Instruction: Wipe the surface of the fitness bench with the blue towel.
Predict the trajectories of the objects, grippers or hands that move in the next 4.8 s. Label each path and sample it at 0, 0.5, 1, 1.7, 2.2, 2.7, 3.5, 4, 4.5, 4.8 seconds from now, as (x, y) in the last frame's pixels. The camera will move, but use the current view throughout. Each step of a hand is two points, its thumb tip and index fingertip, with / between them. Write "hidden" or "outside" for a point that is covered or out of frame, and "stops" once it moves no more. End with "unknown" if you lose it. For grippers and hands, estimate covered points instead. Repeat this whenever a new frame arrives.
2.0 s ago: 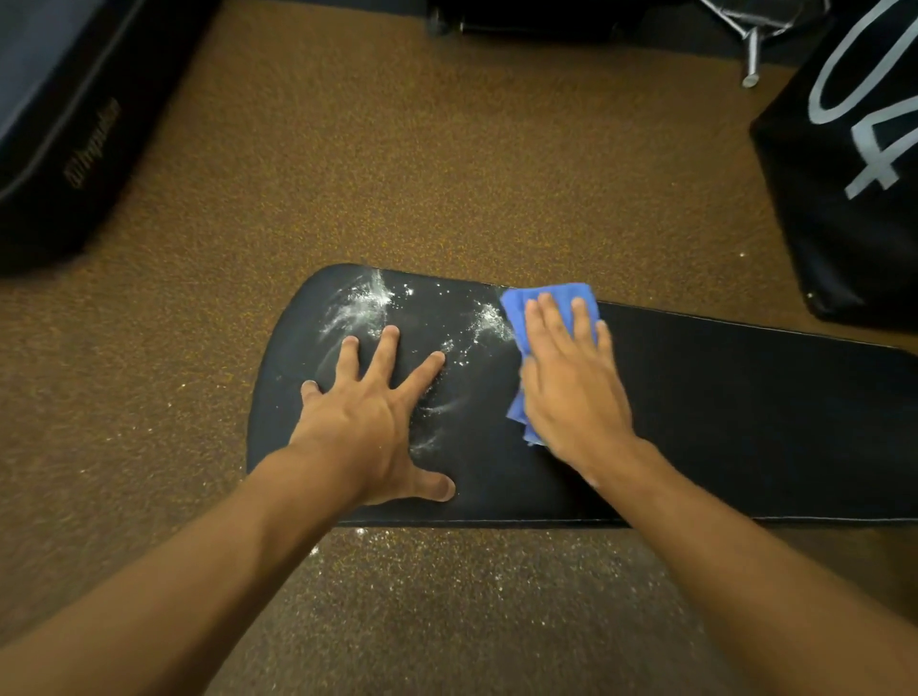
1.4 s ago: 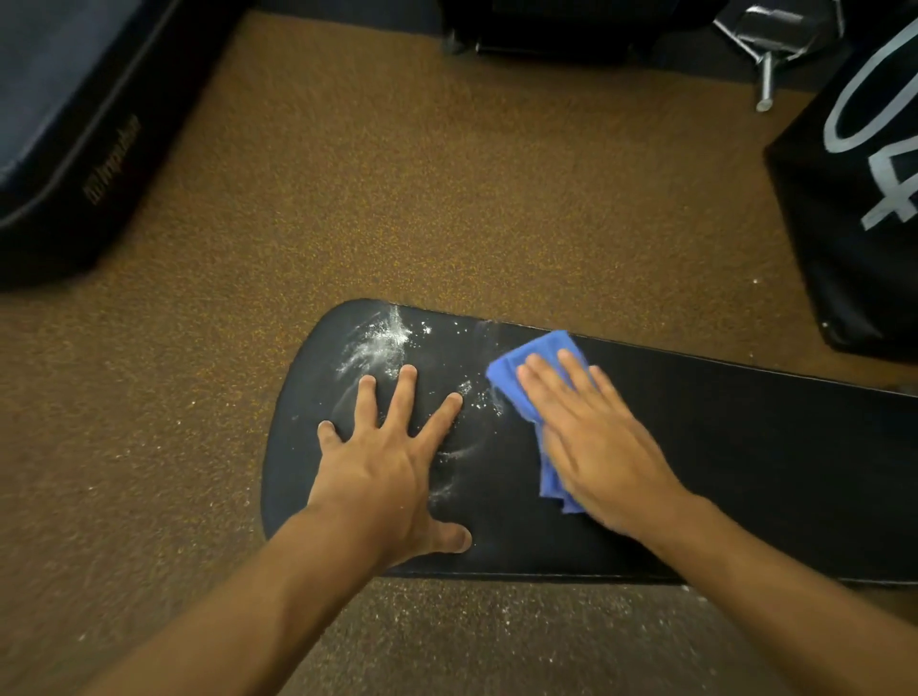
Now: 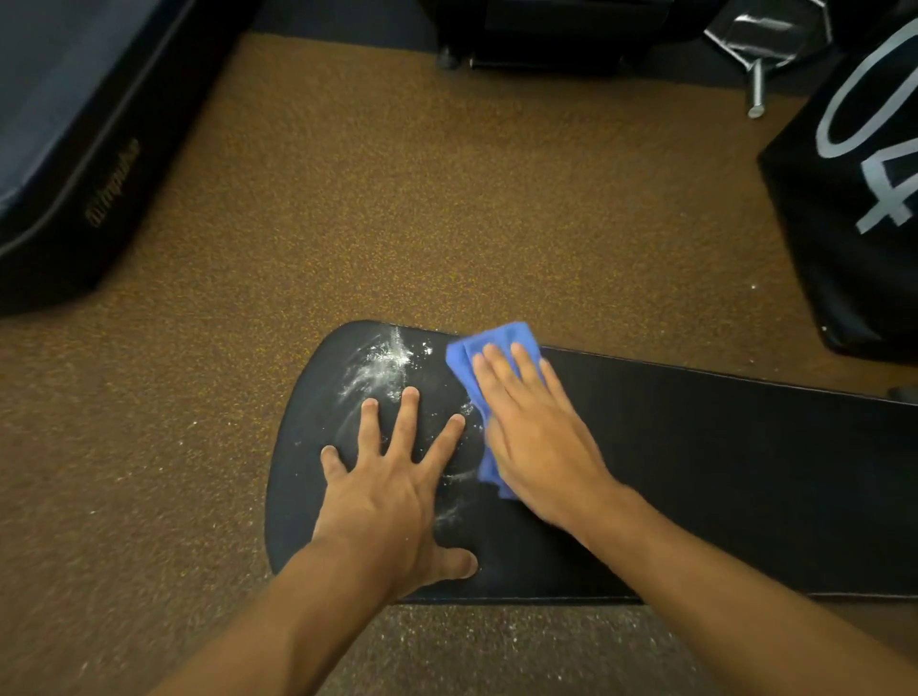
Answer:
blue towel: (501, 399) (557, 412) (552, 378) (539, 425) (509, 382) (488, 366) (497, 385) (460, 394) (436, 407) (442, 368)
left hand: (481, 560)/(461, 409) (482, 558)/(462, 407) (482, 562)/(462, 410) (419, 521)/(350, 392) (418, 514)/(351, 387) (423, 515)/(358, 390) (416, 517)/(350, 389) stops
right hand: (499, 419)/(489, 365) (557, 432)/(540, 379) (539, 380)/(542, 333) (537, 447)/(520, 390) (503, 391)/(504, 337) (469, 371)/(481, 324) (482, 391)/(493, 340) (444, 417)/(454, 358) (430, 442)/(422, 383) (425, 372)/(430, 321)

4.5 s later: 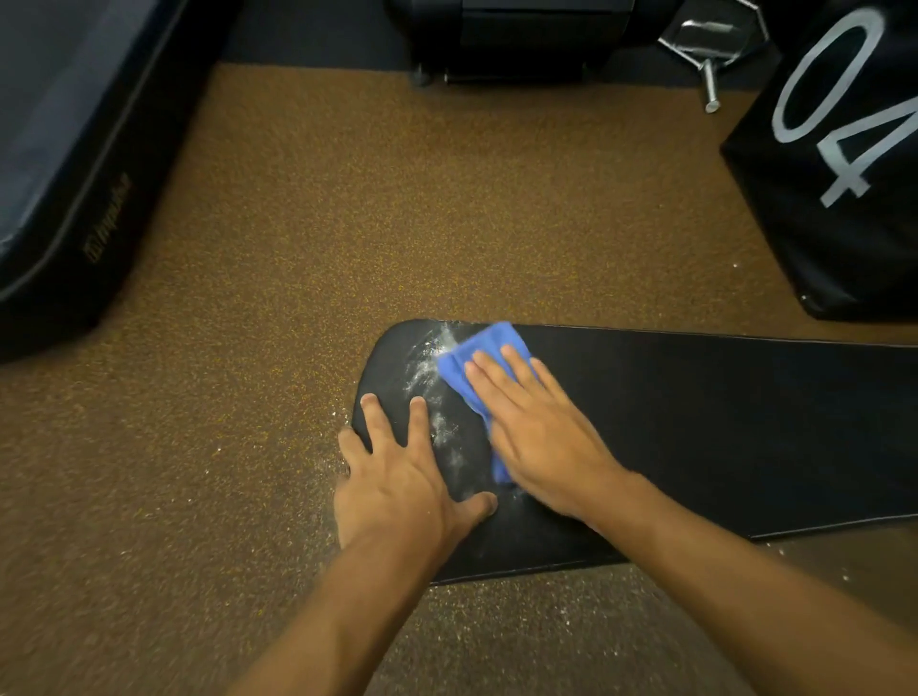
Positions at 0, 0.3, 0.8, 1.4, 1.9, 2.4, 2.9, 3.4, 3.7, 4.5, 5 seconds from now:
blue towel: (499, 390) (495, 356) (490, 381) (455, 346) (419, 366) (452, 372) (458, 344) (429, 386) (435, 354) (447, 349) (442, 399)
left hand: (500, 492)/(417, 384) (499, 492)/(418, 383) (499, 490)/(418, 383) (497, 489)/(419, 382) (495, 491)/(385, 385) (498, 492)/(382, 381) (496, 492)/(385, 393) (495, 487)/(385, 394) (496, 493)/(385, 395) (498, 491)/(384, 391) (399, 342)/(385, 335)
right hand: (501, 422)/(479, 371) (482, 359)/(476, 314) (496, 409)/(471, 362) (445, 353)/(439, 310) (426, 391)/(403, 350) (465, 394)/(438, 352) (442, 351)/(433, 309) (426, 416)/(406, 368) (425, 373)/(411, 329) (438, 366)/(425, 322) (422, 433)/(400, 382)

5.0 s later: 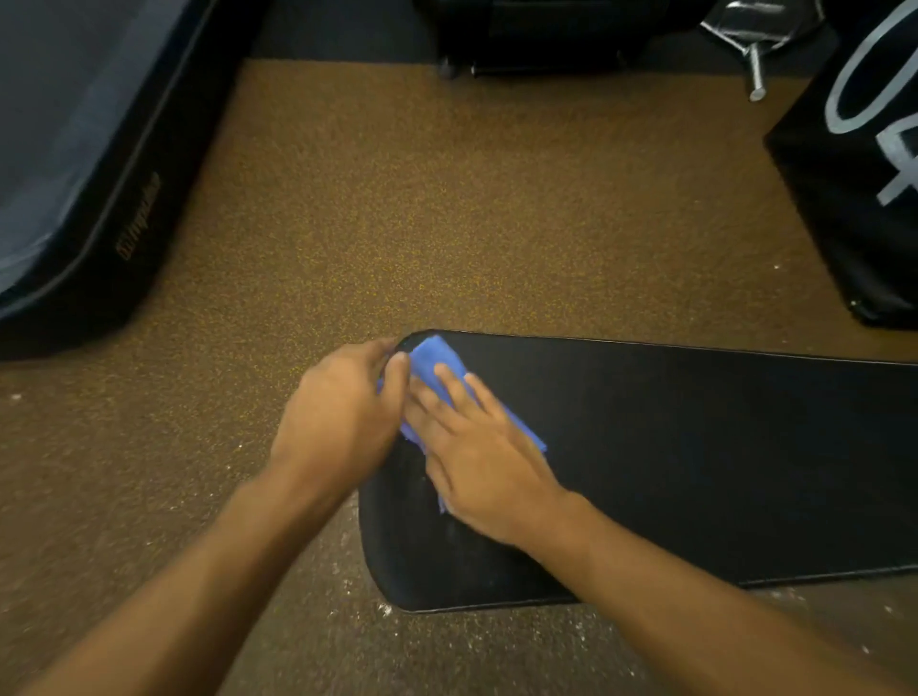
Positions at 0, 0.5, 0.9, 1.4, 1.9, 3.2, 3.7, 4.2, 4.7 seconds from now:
blue towel: (456, 416) (458, 463) (462, 475) (466, 466) (445, 439) (406, 528) (457, 542) (484, 499) (503, 511)
left hand: (411, 359)/(398, 349) (507, 387)/(496, 338) (504, 389)/(500, 332) (503, 387)/(497, 331) (503, 387)/(498, 331) (505, 385)/(503, 329) (492, 388)/(489, 340) (448, 430)/(453, 382) (444, 427)/(465, 376)
right hand: (434, 452)/(413, 397) (463, 503)/(425, 447) (466, 518)/(425, 462) (476, 507)/(433, 455) (430, 459)/(404, 404) (409, 583)/(369, 519) (467, 588)/(421, 528) (489, 540)/(452, 479) (510, 555)/(474, 491)

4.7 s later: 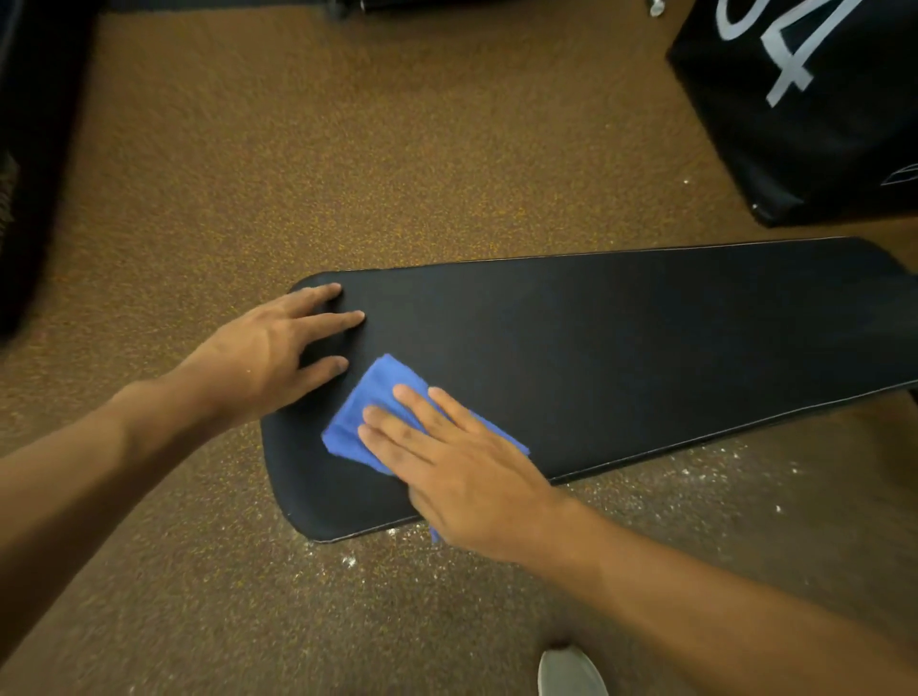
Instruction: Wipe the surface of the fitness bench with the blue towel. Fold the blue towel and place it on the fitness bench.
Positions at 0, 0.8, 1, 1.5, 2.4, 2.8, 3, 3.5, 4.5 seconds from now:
blue towel: (409, 433) (481, 438) (487, 374) (520, 426) (554, 414) (555, 415) (616, 383) hidden outside
left hand: (342, 366)/(359, 313) (389, 409)/(364, 355) (392, 406)/(366, 356) (393, 411)/(367, 357) (510, 350)/(519, 337) (513, 346)/(522, 338) (547, 322)/(575, 311) unknown
right hand: (419, 472)/(379, 420) (498, 483)/(457, 429) (480, 409)/(460, 352) (528, 469)/(494, 411) (617, 420)/(626, 410) (623, 422)/(633, 421) (685, 423)/(701, 425) unknown

